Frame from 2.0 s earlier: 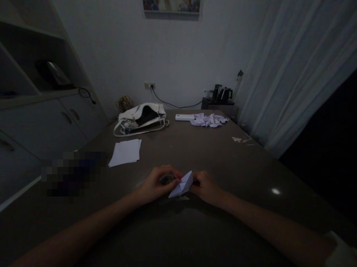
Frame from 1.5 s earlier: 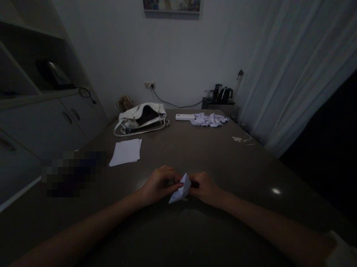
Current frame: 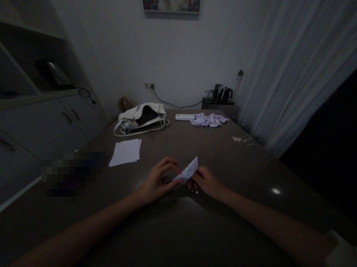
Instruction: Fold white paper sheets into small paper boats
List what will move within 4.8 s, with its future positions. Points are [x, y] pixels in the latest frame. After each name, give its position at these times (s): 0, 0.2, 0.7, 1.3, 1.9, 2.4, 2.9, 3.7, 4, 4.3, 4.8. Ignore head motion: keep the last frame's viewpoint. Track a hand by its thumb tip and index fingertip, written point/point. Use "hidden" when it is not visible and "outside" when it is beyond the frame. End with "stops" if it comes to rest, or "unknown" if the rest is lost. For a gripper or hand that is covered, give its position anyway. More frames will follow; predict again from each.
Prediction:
white paper boat: [187, 171] [189, 171] [180, 166] [187, 167] [237, 152] stops
left hand: [181, 180]/[181, 174] [180, 177]/[178, 177] [169, 167]/[170, 166] [173, 169]/[175, 166] [171, 169]/[174, 167] [172, 171]/[174, 168] [172, 171]/[174, 169] [173, 171]/[174, 170] [173, 171]/[174, 169] [171, 169]/[172, 167] [133, 163]/[130, 149]
right hand: [184, 171]/[186, 183] [184, 173]/[186, 182] [194, 166]/[192, 165] [202, 162]/[200, 163] [249, 152]/[248, 151] [248, 147]/[244, 145] [243, 149]/[241, 149] [244, 148]/[242, 148] [245, 143]/[242, 142] [246, 139]/[241, 138] [230, 145]/[226, 142]

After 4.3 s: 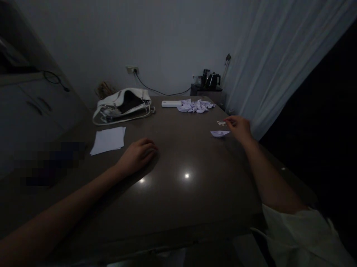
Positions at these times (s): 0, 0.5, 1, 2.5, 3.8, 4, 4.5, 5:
left hand: [155, 154]/[157, 152] [116, 151]/[112, 138] [114, 150]/[115, 142] [120, 141]/[124, 142] [117, 140]/[127, 138] [115, 142]/[125, 142] [123, 148]/[122, 144] [122, 146]/[122, 144]
right hand: [227, 122]/[223, 121] [212, 128]/[209, 126] [205, 133]/[202, 133] [202, 136]/[199, 136] stops

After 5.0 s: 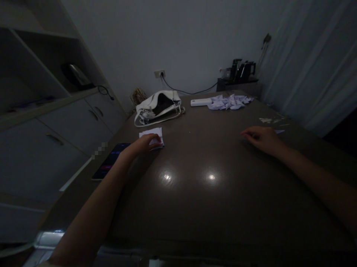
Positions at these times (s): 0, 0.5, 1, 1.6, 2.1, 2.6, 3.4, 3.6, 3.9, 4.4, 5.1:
left hand: [161, 145]/[160, 143] [156, 140]/[164, 136] [162, 145]/[162, 141] [156, 140]/[163, 135] [162, 146]/[161, 141] [156, 140]/[163, 136] [164, 143]/[161, 141] [160, 137]/[163, 134] [157, 140]/[162, 143] [161, 146]/[161, 142] [160, 144]/[162, 143]

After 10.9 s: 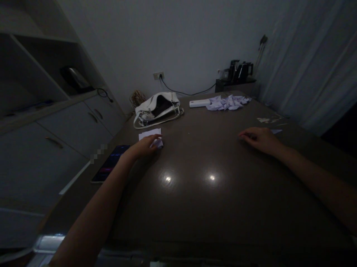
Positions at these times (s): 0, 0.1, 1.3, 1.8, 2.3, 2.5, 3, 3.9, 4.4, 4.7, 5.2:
white paper sheet: [151, 137] [151, 137] [210, 157] [214, 150] [211, 157] [208, 157] [203, 154] [205, 156] stops
left hand: [156, 146]/[162, 137] [154, 145]/[162, 139] [207, 179]/[219, 166] [200, 156]/[199, 157] [199, 153]/[201, 153] [194, 154]/[196, 155] [184, 153]/[198, 152] [194, 166]/[204, 158] stops
right hand: [243, 137]/[239, 137] [243, 136]/[239, 137] [215, 168]/[200, 157] [220, 145]/[212, 151] [216, 152]/[212, 148] [215, 149]/[210, 145] [220, 154]/[207, 155] [212, 155]/[204, 151] [210, 156]/[204, 154] stops

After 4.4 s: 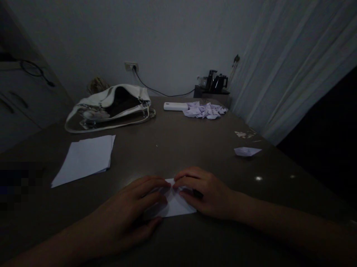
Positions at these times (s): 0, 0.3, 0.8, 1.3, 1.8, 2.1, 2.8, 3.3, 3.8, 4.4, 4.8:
white paper sheet: [172, 200] [172, 199] [172, 199] [171, 199] [172, 199] [171, 199] [172, 197] [162, 188] [163, 190] stops
left hand: [155, 215]/[170, 202] [154, 216]/[169, 200] [154, 216]/[169, 203] [155, 216]/[169, 202] [154, 217]/[171, 201] [155, 214]/[172, 201] [153, 217]/[172, 202] [156, 219]/[176, 196] [152, 213]/[178, 201] [151, 216]/[177, 205] [150, 217]/[176, 206]
right hand: [181, 194]/[172, 190] [181, 195]/[173, 191] [181, 194]/[173, 191] [181, 194]/[173, 190] [183, 192]/[169, 182] [186, 193]/[173, 181] [189, 190]/[183, 185] [179, 235]/[173, 232] [182, 216]/[178, 220] [185, 190]/[175, 186] [185, 171]/[177, 170]

